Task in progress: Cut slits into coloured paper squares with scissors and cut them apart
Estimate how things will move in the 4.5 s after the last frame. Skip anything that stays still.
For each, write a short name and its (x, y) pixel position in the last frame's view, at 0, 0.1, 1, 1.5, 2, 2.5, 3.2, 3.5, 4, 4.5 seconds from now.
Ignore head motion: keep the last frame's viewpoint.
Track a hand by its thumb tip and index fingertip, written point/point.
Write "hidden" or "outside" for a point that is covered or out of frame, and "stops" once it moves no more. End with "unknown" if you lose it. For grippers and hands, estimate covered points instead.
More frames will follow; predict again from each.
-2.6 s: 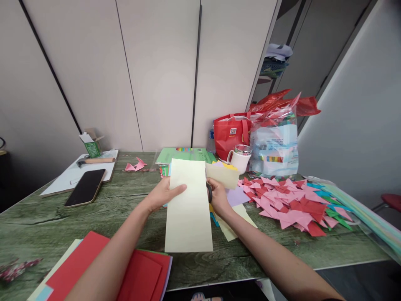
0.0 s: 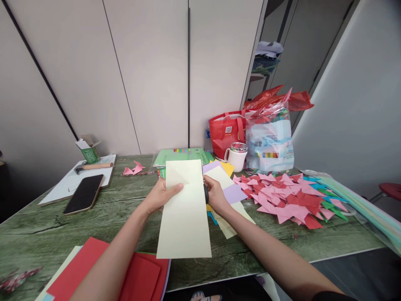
black-handled scissors: (206, 189) (206, 189) (206, 188) (213, 175) (236, 164) (229, 173) (224, 169) (219, 172) (209, 177) (200, 187)
pale yellow paper half: (184, 206) (184, 206) (185, 206) (183, 194) (211, 161) (218, 184) (221, 184) stops
pale yellow paper half: (220, 176) (220, 176) (220, 176) (220, 176) (220, 176) (197, 191) (175, 158) (200, 171) (183, 167) (159, 150)
left hand: (183, 187)/(185, 187) (183, 187)/(184, 189) (184, 188)/(185, 189) (178, 179)/(180, 179) (178, 181)/(175, 177) (192, 193)/(191, 190) (158, 169)/(159, 164) (197, 202)/(203, 196) (180, 176)/(166, 156) (159, 166)/(155, 155)
right hand: (196, 190)/(195, 184) (196, 190)/(195, 184) (197, 188)/(198, 186) (207, 173)/(205, 175) (228, 163)/(229, 158) (230, 177)/(230, 175) (214, 167)/(214, 167) (207, 174)/(208, 168) (199, 186)/(199, 173) (192, 195)/(189, 187)

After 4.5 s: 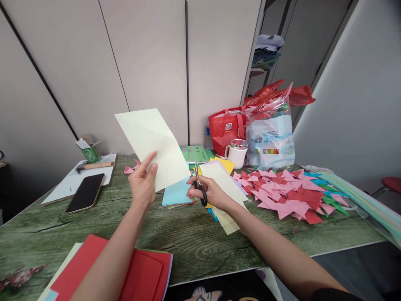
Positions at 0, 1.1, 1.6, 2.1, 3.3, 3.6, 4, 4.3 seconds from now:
pale yellow paper half: (157, 148) (163, 149) (164, 150) (163, 150) (169, 153) stops
left hand: (158, 164)/(153, 153) (167, 169)/(163, 156) (167, 169)/(164, 157) (167, 169)/(163, 157) (170, 171)/(167, 158) stops

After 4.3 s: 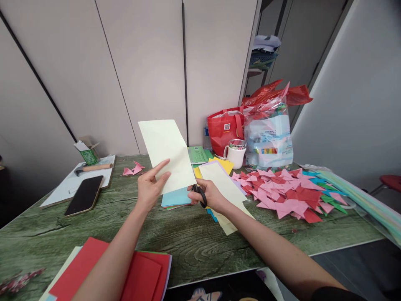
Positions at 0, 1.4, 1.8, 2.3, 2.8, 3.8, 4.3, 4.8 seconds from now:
black-handled scissors: (198, 189) (226, 168) (219, 166) (206, 182) (205, 184) (214, 176) (212, 175) (206, 177)
pale yellow paper half: (169, 155) (219, 181) (223, 185) stops
light blue paper square: (175, 198) (175, 198) (175, 198) (178, 182) (178, 181) (201, 175) (194, 185) (188, 187)
left hand: (170, 173)/(167, 161) (186, 208)/(180, 176) (184, 207)/(180, 187) (181, 194)/(181, 193) (173, 194)/(179, 190) (182, 189)/(193, 181) (179, 179)/(182, 171) (183, 185)/(184, 181)
right hand: (188, 195)/(189, 191) (223, 173)/(222, 166) (214, 172)/(216, 166) (198, 181)/(199, 183) (197, 182)/(198, 185) (206, 172)/(202, 170) (202, 177)/(201, 172) (198, 181)/(197, 175)

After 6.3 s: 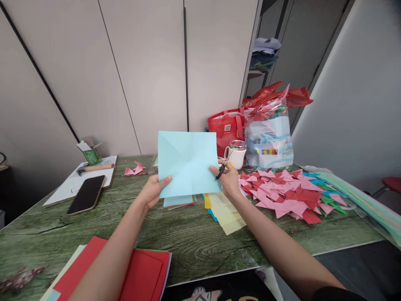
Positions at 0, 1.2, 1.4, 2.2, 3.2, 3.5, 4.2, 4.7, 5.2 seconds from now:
black-handled scissors: (222, 168) (193, 192) stops
light blue paper square: (188, 163) (176, 146) (176, 144) (177, 144) stops
left hand: (174, 178)/(176, 177) (164, 168)/(167, 171) stops
right hand: (212, 168)/(217, 162) (186, 197)/(185, 192) stops

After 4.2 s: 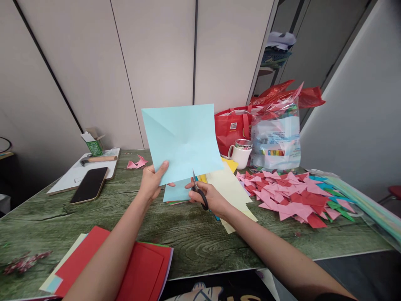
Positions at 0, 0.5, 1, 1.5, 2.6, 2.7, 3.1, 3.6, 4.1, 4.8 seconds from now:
light blue paper square: (183, 143) (182, 142) (182, 142) (182, 144) (184, 145) (186, 146) (186, 147) (186, 146) (185, 146) (191, 150)

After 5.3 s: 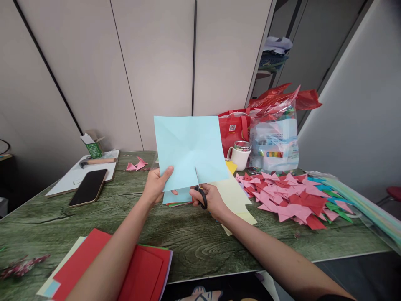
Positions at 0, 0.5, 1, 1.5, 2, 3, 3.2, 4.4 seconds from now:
light blue paper square: (190, 151) (190, 151) (182, 151) (180, 149) (190, 156) stops
left hand: (175, 169)/(176, 176) (175, 170)/(176, 172) (170, 167)/(169, 166) (170, 167)/(168, 166) (177, 173)/(177, 171) (179, 174)/(179, 172) stops
right hand: (191, 191)/(192, 193) (191, 191)/(193, 193) (190, 197)/(192, 195) (195, 196)/(190, 180) (193, 194)/(192, 188) (193, 194)/(195, 191) stops

